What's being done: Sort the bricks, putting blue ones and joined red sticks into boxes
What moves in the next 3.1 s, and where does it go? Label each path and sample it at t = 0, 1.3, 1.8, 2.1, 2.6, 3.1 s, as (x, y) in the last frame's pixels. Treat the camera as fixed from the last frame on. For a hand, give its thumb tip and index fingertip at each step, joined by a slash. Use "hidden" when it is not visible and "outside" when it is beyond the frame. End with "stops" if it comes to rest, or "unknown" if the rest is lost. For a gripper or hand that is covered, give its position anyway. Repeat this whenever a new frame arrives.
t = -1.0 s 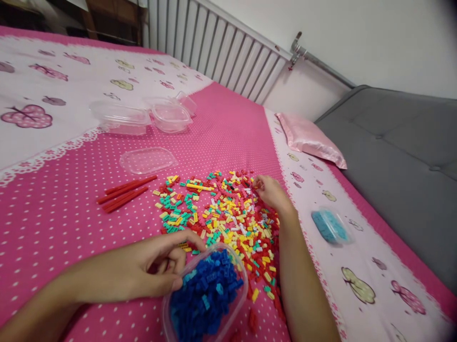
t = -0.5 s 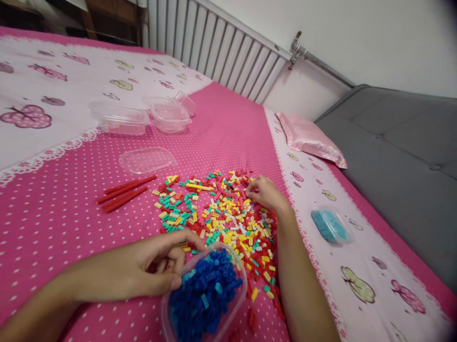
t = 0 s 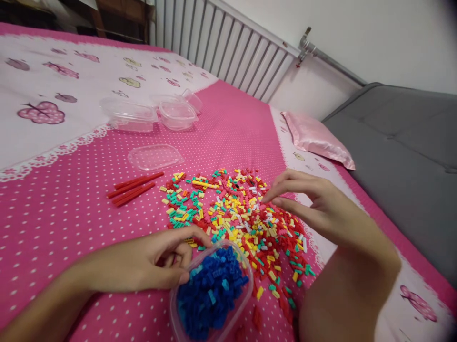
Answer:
left hand: (197, 273)/(210, 249) (164, 230)/(175, 216) (165, 229)/(181, 208) (166, 229)/(179, 214) (177, 219)/(177, 216) (185, 220)/(200, 201)
right hand: (271, 198)/(262, 204) (209, 241)/(212, 238) (213, 236)/(211, 241) (233, 236)/(231, 241) (282, 213)/(273, 202) (273, 220)/(274, 195)

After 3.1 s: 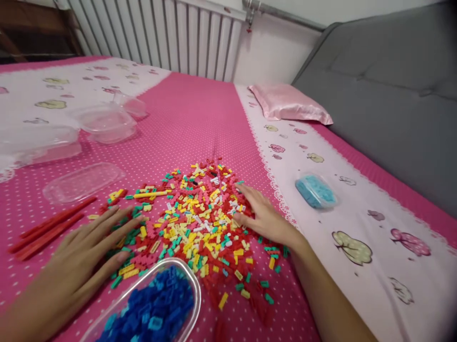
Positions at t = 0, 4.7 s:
right hand: (232, 215)/(235, 184) (260, 218)/(259, 216)

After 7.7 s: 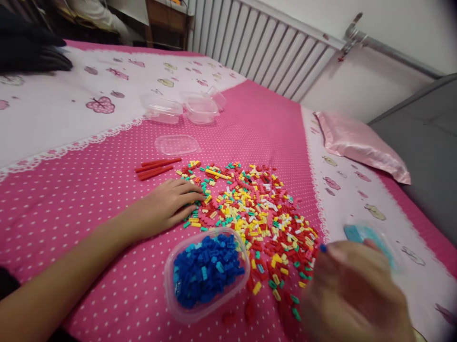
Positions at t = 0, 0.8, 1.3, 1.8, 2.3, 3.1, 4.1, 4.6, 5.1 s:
left hand: (197, 207)/(205, 204) (198, 207)/(206, 205) (242, 203)/(236, 204) (246, 189)/(244, 189) (229, 205)/(219, 212) (211, 186)/(212, 182) stops
right hand: (313, 247)/(316, 239) (249, 229)/(247, 205) (243, 231)/(242, 212) (250, 229)/(247, 213) (262, 225)/(262, 208) (252, 235)/(248, 234) (258, 231)/(256, 232) (258, 251)/(253, 254) (307, 228)/(299, 225)

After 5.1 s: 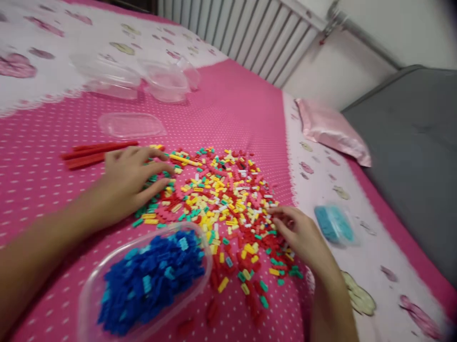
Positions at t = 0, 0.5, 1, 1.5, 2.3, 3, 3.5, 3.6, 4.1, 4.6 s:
clear plastic box of dark blue bricks: (149, 283) (149, 283) (149, 283) (149, 283) (149, 283) (172, 289) (220, 223) (217, 225) (272, 193) (280, 188)
left hand: (172, 179)/(175, 174) (172, 178)/(172, 173) (166, 170)/(171, 169) (166, 170)/(170, 170) (135, 153)/(138, 139) (75, 135)/(98, 136) (205, 275)/(232, 234) (206, 254)/(221, 233) (199, 227)/(217, 201) (236, 258)/(234, 257)
right hand: (278, 216)/(271, 213) (271, 227)/(262, 219) (273, 214)/(271, 210) (271, 208)/(271, 206) (227, 268)/(215, 261) (199, 290)/(192, 231) (215, 239)/(234, 200) (216, 238)/(234, 200) (256, 213)/(287, 184) (270, 205)/(300, 182)

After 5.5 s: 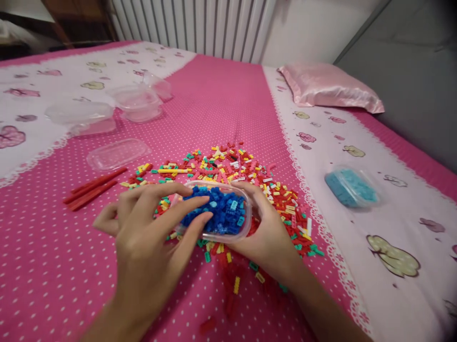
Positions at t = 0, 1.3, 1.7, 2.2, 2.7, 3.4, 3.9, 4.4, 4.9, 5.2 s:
clear plastic box of dark blue bricks: (213, 212) (257, 187) (263, 181) (294, 166) (310, 160) (283, 167) (170, 276) (174, 277) stops
curved strip of joined pink bricks: hidden hidden hidden hidden hidden (208, 169) (197, 187) (216, 198) stops
left hand: (198, 207)/(203, 200) (216, 236)/(213, 233) (160, 196)/(151, 181) (207, 193)/(210, 176) (205, 184)/(208, 189) (213, 174)/(214, 158) (207, 171)/(207, 155) (226, 201)/(226, 179) (219, 192)/(222, 183) (216, 198)/(211, 191)
right hand: (210, 241)/(228, 188) (247, 206)/(279, 167) (252, 201)/(287, 164) (280, 178)/(319, 156) (295, 169)/(333, 153) (271, 186)/(303, 155) (188, 305)/(179, 233) (223, 217)/(229, 201) (232, 209)/(226, 206) (232, 206)/(228, 203)

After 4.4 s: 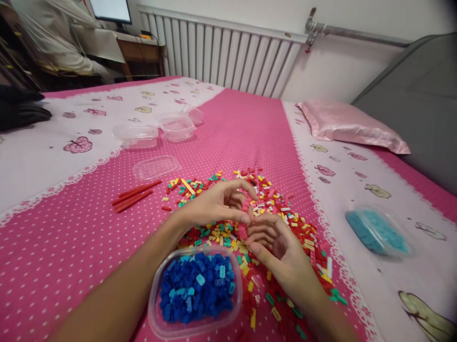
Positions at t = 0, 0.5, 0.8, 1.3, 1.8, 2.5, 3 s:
curved strip of joined pink bricks: (243, 219) (248, 219) (245, 219) (245, 219) (227, 195) (218, 200) (224, 197)
left hand: (254, 223)/(254, 202) (249, 214)/(250, 206) (246, 219)/(240, 211) (244, 222)/(250, 205) (228, 198)/(240, 180) (216, 195)/(234, 181) (222, 191)/(234, 174)
right hand: (249, 238)/(254, 223) (257, 231)/(251, 228) (258, 229)/(253, 226) (257, 232)/(254, 229) (272, 215)/(273, 210) (223, 218)/(219, 209) (238, 206)/(231, 204)

